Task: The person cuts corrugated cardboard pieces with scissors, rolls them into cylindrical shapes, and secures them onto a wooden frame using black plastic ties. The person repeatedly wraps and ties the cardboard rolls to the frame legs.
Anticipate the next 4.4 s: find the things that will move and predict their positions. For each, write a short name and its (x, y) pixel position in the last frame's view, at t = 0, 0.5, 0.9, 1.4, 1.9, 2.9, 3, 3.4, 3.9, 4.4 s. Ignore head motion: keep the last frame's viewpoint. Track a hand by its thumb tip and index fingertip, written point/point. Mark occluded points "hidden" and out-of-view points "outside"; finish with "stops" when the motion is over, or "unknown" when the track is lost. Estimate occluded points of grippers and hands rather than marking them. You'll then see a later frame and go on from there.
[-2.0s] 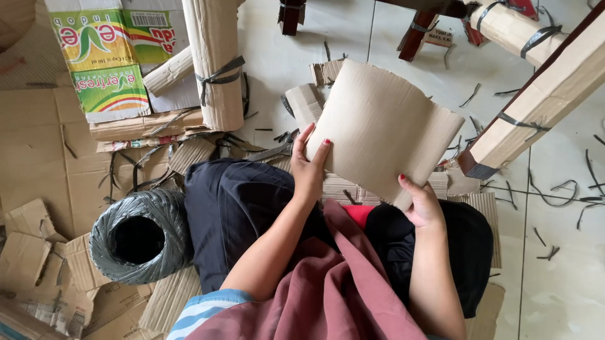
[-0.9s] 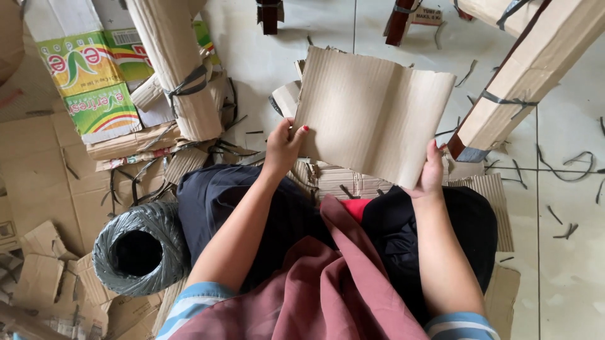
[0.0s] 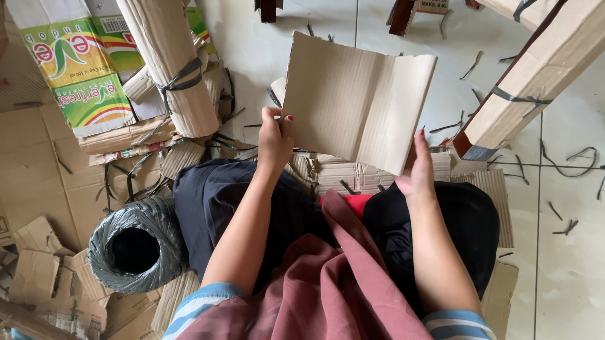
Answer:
corrugated cardboard sheet: (357, 102) (353, 101) (360, 102) (363, 86) (329, 78) (350, 111) (358, 101) (358, 94) (330, 93) (275, 57)
left hand: (287, 120)/(282, 116) (287, 119)/(283, 117) (284, 116)/(279, 113) (303, 126)/(302, 129) (329, 132)/(326, 125) (326, 132)/(305, 107) (346, 160)/(303, 101) (334, 134)/(321, 113) (304, 115)/(306, 111) (260, 94)/(264, 92)
right hand: (425, 126)/(400, 123) (395, 136)/(390, 138) (398, 131)/(397, 133) (390, 118)/(395, 114) (381, 121)/(370, 110) (416, 108)/(417, 122) (432, 112)/(433, 125) (414, 120)/(419, 109) (378, 94)/(395, 79) (295, 136)/(291, 134)

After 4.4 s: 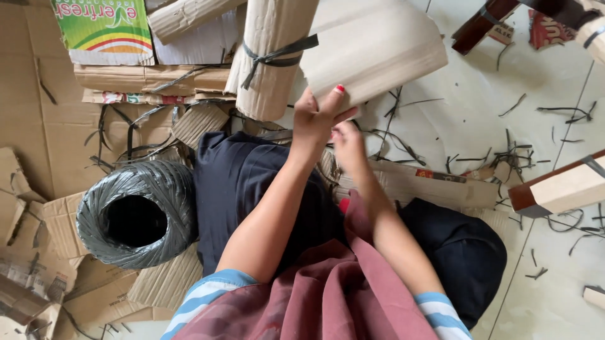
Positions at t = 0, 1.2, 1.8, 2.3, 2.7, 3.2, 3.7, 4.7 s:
corrugated cardboard sheet: (369, 47) (347, 56) (362, 60) (364, 59) (384, 70) (387, 79) (382, 77) (378, 84)
black-handled scissors: hidden (398, 215) (390, 203) (387, 186) (404, 182) (409, 187) (417, 184) (417, 183)
left hand: (339, 86)/(335, 81) (361, 108)/(358, 122) (369, 112)/(367, 127) (376, 117)/(375, 130) (392, 134)/(379, 148) (393, 137)/(382, 162) (395, 141)/(387, 159) (379, 133)/(380, 135)
right hand: (334, 131)/(330, 128) (435, 253)/(357, 226) (417, 241)/(348, 214) (391, 197)/(355, 196) (411, 193)/(360, 184) (426, 195)/(367, 192) (426, 187)/(377, 191) (424, 196)/(373, 193)

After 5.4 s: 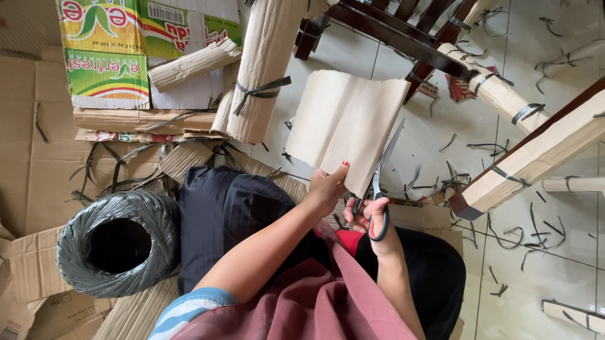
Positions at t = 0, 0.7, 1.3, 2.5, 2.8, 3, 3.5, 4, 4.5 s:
corrugated cardboard sheet: (346, 127) (346, 129) (347, 119) (361, 141) (365, 142) (363, 141) (363, 136) (337, 120) (325, 108)
black-handled scissors: (377, 181) (384, 178) (390, 183) (406, 171) (403, 173) (413, 167) (425, 165) (401, 182) hidden
left hand: (348, 163)/(348, 169) (357, 173)/(353, 174) (358, 173)/(350, 169) (370, 180)/(366, 183) (372, 181)/(368, 183) (372, 182)/(367, 183) (372, 189)/(367, 185) (346, 171)/(338, 174) (332, 161)/(326, 176)
right hand: (387, 195)/(345, 205) (399, 192)/(356, 210) (411, 197)/(358, 212) (430, 183)/(376, 196) (425, 185)/(377, 199) (439, 180)/(379, 195) (462, 172)/(395, 185) (415, 179)/(384, 202) (336, 190)/(332, 181)

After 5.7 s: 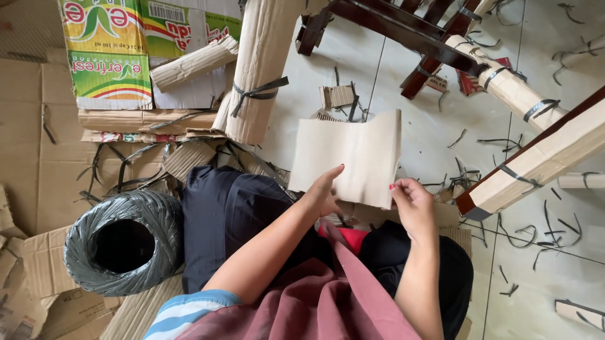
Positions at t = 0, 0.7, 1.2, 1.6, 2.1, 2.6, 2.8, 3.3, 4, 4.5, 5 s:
corrugated cardboard sheet: (346, 159) (349, 126) (343, 107) (365, 159) (357, 131) (355, 117) (360, 125) (371, 133) (366, 133) (380, 147) (381, 156)
black-handled scissors: hidden hidden hidden hidden hidden (358, 220) (372, 229) (372, 208) (367, 206) (376, 207) (385, 203)
left hand: (344, 164)/(328, 178) (337, 157)/(323, 140) (367, 161)/(358, 138) (359, 155)/(336, 153) (342, 137)/(318, 114) (333, 130)/(303, 99) (333, 131)/(303, 100) (340, 140)/(313, 106) (337, 136)/(309, 103) (356, 149)/(334, 110) (365, 166)/(354, 118)
right hand: (394, 187)/(392, 186) (357, 197)/(389, 175) (389, 178)/(387, 170) (386, 172)/(388, 168) (300, 200)/(304, 196) (361, 245)/(353, 229) (369, 261)/(354, 228) (383, 248)/(354, 226) (371, 228)/(357, 234) (380, 222)/(356, 224) (415, 220)/(363, 229)

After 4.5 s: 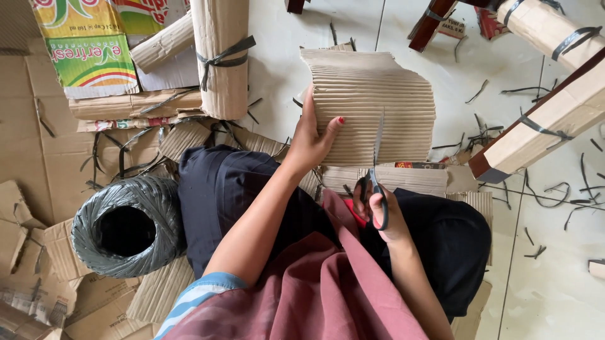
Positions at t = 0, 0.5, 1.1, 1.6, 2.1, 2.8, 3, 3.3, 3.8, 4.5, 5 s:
corrugated cardboard sheet: (371, 109) (371, 119) (378, 120) (392, 95) (381, 110) (382, 128) (380, 132) (385, 142) (375, 152) (358, 160) (312, 114)
black-handled scissors: (373, 175) (384, 170) (391, 168) (391, 174) (388, 181) (383, 176) (384, 175) (396, 169) (404, 160) (400, 170) (390, 160)
narrow corrugated cardboard offcut: hidden hidden hidden hidden hidden hidden hidden hidden (443, 141) (422, 147) (338, 118)
left hand: (344, 113)/(315, 72) (355, 132)/(338, 78) (359, 141)/(345, 84) (351, 155)/(348, 114) (355, 128)/(341, 106) (361, 136)/(350, 106) (360, 136)/(350, 108) (367, 148)/(360, 118) (370, 160)/(364, 127) (352, 162)/(342, 142) (313, 118)/(289, 98)
right hand: (377, 191)/(354, 195) (416, 186)/(362, 199) (411, 182)/(369, 196) (376, 190)/(380, 208) (367, 189)/(367, 195) (379, 184)/(370, 202) (370, 185)/(375, 206) (390, 174)/(380, 197) (387, 163)/(381, 187) (397, 150)/(377, 176) (386, 172)/(390, 177)

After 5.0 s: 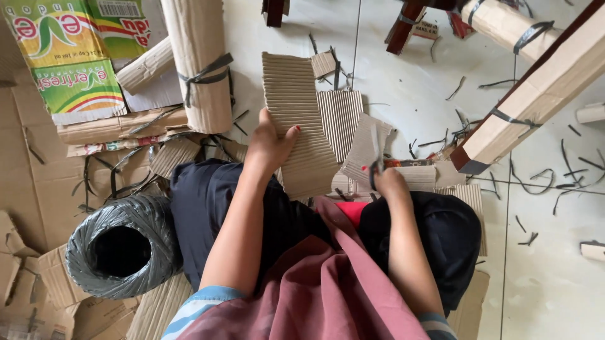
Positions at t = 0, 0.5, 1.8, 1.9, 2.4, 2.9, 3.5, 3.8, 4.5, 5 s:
corrugated cardboard sheet: (298, 123) (304, 116) outside outside outside outside (367, 1) outside outside outside
black-handled scissors: (377, 161) hidden (319, 168) stops
left hand: (299, 126)/(274, 109) (301, 119)/(281, 103) (318, 122)/(320, 105) (319, 122)/(323, 106) (323, 104)/(334, 89) (351, 3)/outside (339, 28)/outside (323, 7)/outside (360, 13)/outside outside
right hand: (375, 173)/(380, 178) (317, 187)/(329, 179) outside (359, 4)/outside outside (366, 8)/outside (391, 30)/outside (409, 5)/outside outside (406, 12)/(404, 5)

